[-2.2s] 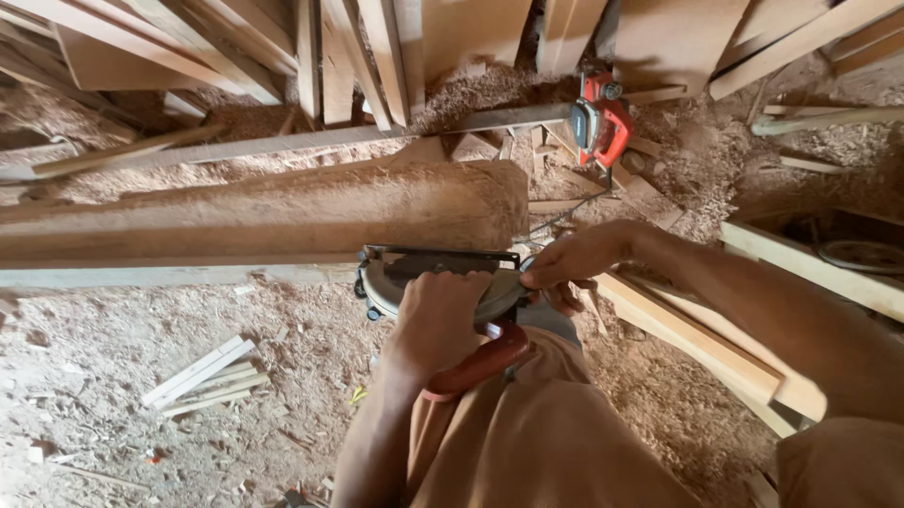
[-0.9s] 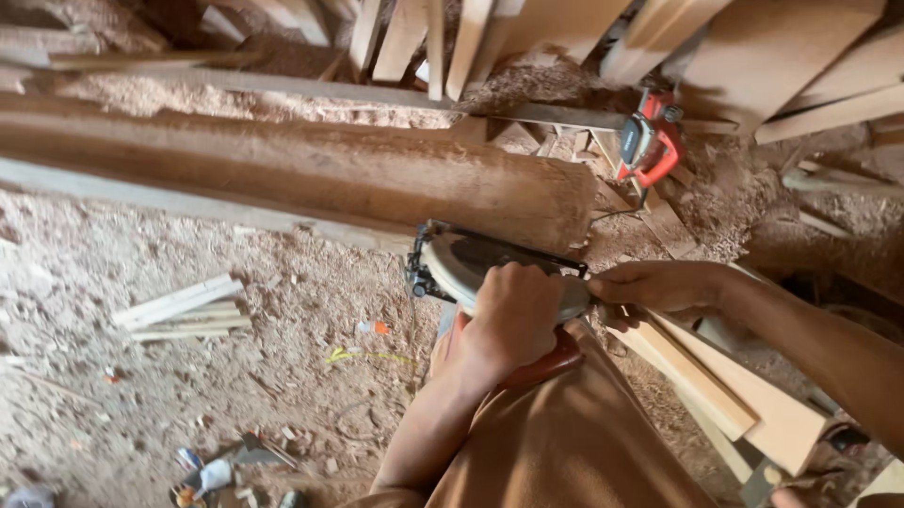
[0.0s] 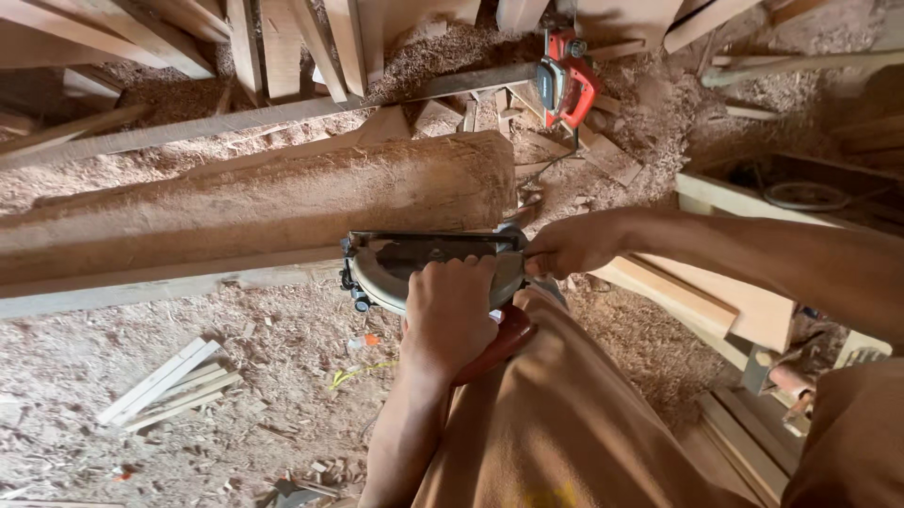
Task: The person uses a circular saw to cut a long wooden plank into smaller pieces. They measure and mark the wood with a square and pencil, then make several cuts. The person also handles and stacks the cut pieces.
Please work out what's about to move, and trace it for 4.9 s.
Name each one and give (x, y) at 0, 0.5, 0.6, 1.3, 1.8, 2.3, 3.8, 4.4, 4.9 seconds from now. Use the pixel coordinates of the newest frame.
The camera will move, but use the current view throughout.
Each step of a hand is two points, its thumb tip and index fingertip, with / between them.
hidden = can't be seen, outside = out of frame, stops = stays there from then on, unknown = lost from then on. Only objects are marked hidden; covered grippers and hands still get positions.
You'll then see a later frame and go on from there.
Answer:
circular saw with red handle: (435, 282) (442, 282) (441, 283) (440, 289) (447, 290) (465, 295) (484, 303) (512, 290) (520, 311)
left hand: (509, 307)/(487, 282) (484, 308)/(490, 271) (489, 310)/(491, 274) (489, 312)/(487, 268) (501, 318)/(493, 267) (479, 312)/(499, 266) (484, 337)/(510, 271) (515, 340)/(514, 286) (541, 362)/(546, 298)
right hand: (531, 276)/(548, 280) (540, 273)/(541, 255) (547, 283)/(541, 257) (530, 260)/(522, 256) (525, 258)/(535, 267) (508, 296)/(506, 226) (527, 279)/(524, 262) (550, 275)/(550, 259) (555, 310)/(562, 296)

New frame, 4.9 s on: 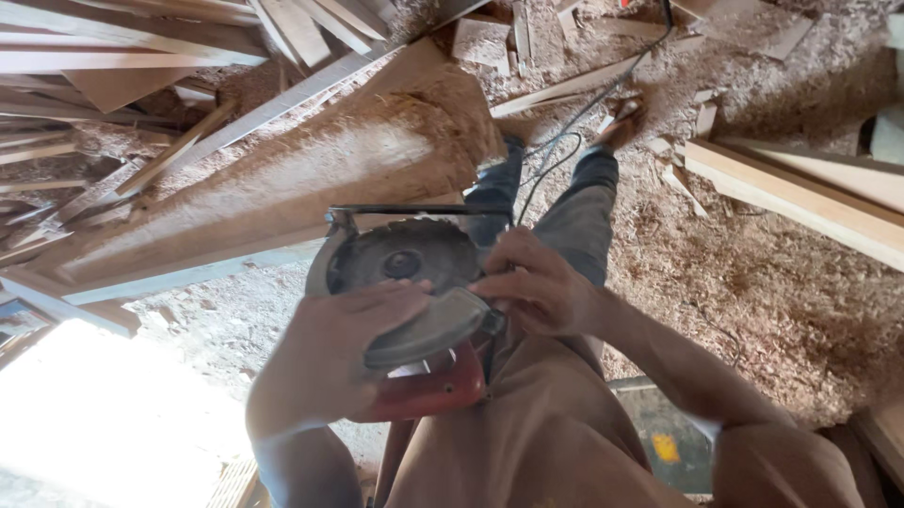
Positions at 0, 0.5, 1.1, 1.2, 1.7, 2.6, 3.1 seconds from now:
circular saw with red handle: (410, 308) (412, 295) (432, 272) (434, 274) (431, 277) (421, 285) (422, 278)
left hand: (423, 370)/(429, 295) (446, 418)/(450, 336) (426, 363)/(466, 316) (423, 365)/(459, 319) (422, 362)/(460, 323) (369, 332)/(434, 315) (423, 326)/(443, 316)
right hand: (493, 294)/(477, 285) (492, 346)/(489, 327) (483, 331)/(500, 326) (481, 333)/(496, 328) (469, 328)/(481, 335) (430, 330)/(449, 328) (433, 321)/(449, 321)

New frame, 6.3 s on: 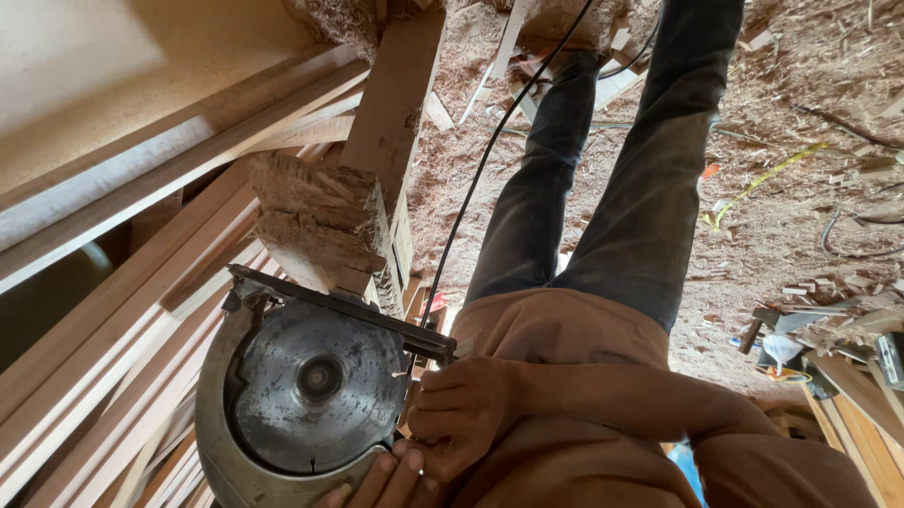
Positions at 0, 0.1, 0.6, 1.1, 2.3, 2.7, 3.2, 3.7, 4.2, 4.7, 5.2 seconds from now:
circular saw with red handle: (314, 388) (310, 388) (314, 395) (308, 407) (309, 379) (334, 347) (348, 377) (488, 304) (660, 17) outside outside
right hand: (412, 463)/(428, 442) (409, 455)/(422, 444) (403, 450)/(404, 450) (412, 447)/(412, 454) (427, 435)/(419, 461) (418, 421)/(413, 432) outside outside unknown

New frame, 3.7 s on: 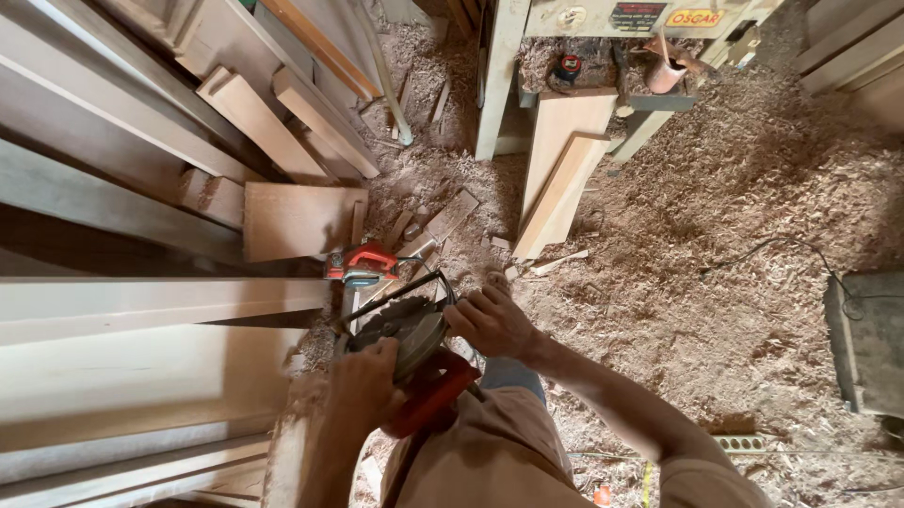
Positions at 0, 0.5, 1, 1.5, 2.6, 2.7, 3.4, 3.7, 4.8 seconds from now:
circular saw with red handle: (410, 353) (429, 267) (433, 247) (421, 311) (410, 319) stops
left hand: (396, 387)/(388, 357) (439, 281)/(433, 260) (440, 262)/(419, 246) (435, 304)/(420, 307) (484, 439)/(489, 439) (493, 455)/(502, 458) outside outside outside
right hand: (445, 327)/(449, 311) (475, 233)/(473, 234) (484, 187)/(476, 181) (544, 295)/(533, 280) (361, 210)/(362, 206) (351, 209)/(354, 204) (404, 443)/(412, 428) (504, 500)/(510, 481) outside

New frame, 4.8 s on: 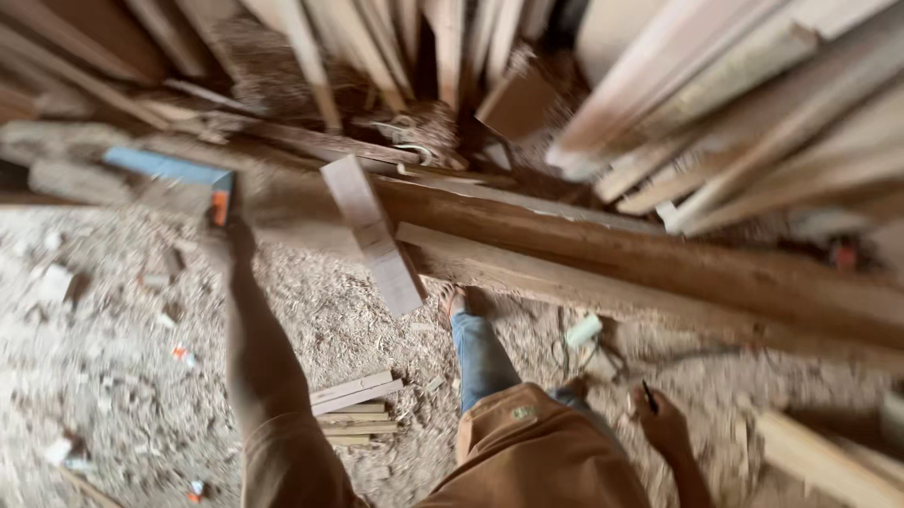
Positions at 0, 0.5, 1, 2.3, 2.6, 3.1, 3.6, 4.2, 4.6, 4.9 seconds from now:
try square with orange handle: (191, 176) (194, 169) (635, 239) outside outside outside outside outside outside outside
black pencil: (650, 398) (640, 454) (723, 422) outside outside outside outside outside outside outside
left hand: (235, 200)/(228, 203) (208, 184)/(186, 171) (639, 297)/(645, 272) (901, 393)/outside (897, 396)/outside (901, 397)/outside outside (894, 393)/outside (874, 388)/outside (878, 353)/(896, 334)
right hand: (633, 388)/(636, 393) (632, 447)/(634, 447) (717, 414)/(709, 412) (903, 377)/(885, 371) outside/(885, 370) outside/(898, 370) outside/(897, 369) outside outside outside/(888, 377)

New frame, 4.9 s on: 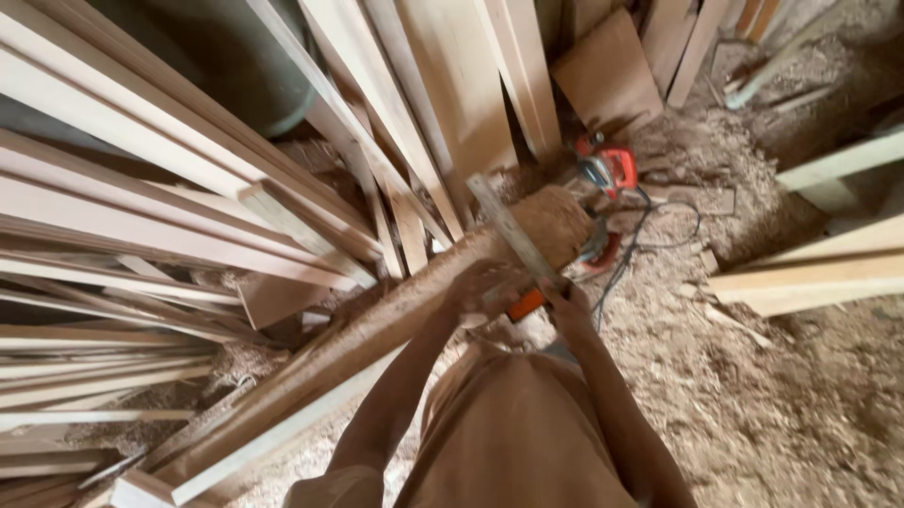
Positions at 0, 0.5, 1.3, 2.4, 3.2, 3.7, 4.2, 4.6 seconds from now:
try square with orange handle: (520, 251) (636, 267) (721, 256) (568, 247) (561, 218) (559, 215) (558, 216) (618, 210)
black pencil: (599, 303) (638, 341) (719, 318) (613, 297) (601, 258) (631, 241) (628, 254) (646, 276)
long pale wooden plank: (381, 106) (352, 33) (365, 82) (421, 312) (442, 304) (427, 313) (425, 311) (412, 314)
left hand: (506, 292)/(507, 266) (392, 47)/(349, 44) (444, 148)/(412, 109) (492, 317)/(483, 283) (568, 289)/(574, 250) (569, 288)/(572, 250) (569, 289)/(575, 250) (486, 324)/(472, 292)
right hand: (546, 282)/(547, 292) (627, 321)/(617, 326) (701, 300)/(690, 307) (589, 289)/(586, 298) (577, 254)/(565, 259) (622, 228)/(605, 235) (619, 239)/(608, 249) (630, 261)/(622, 269)

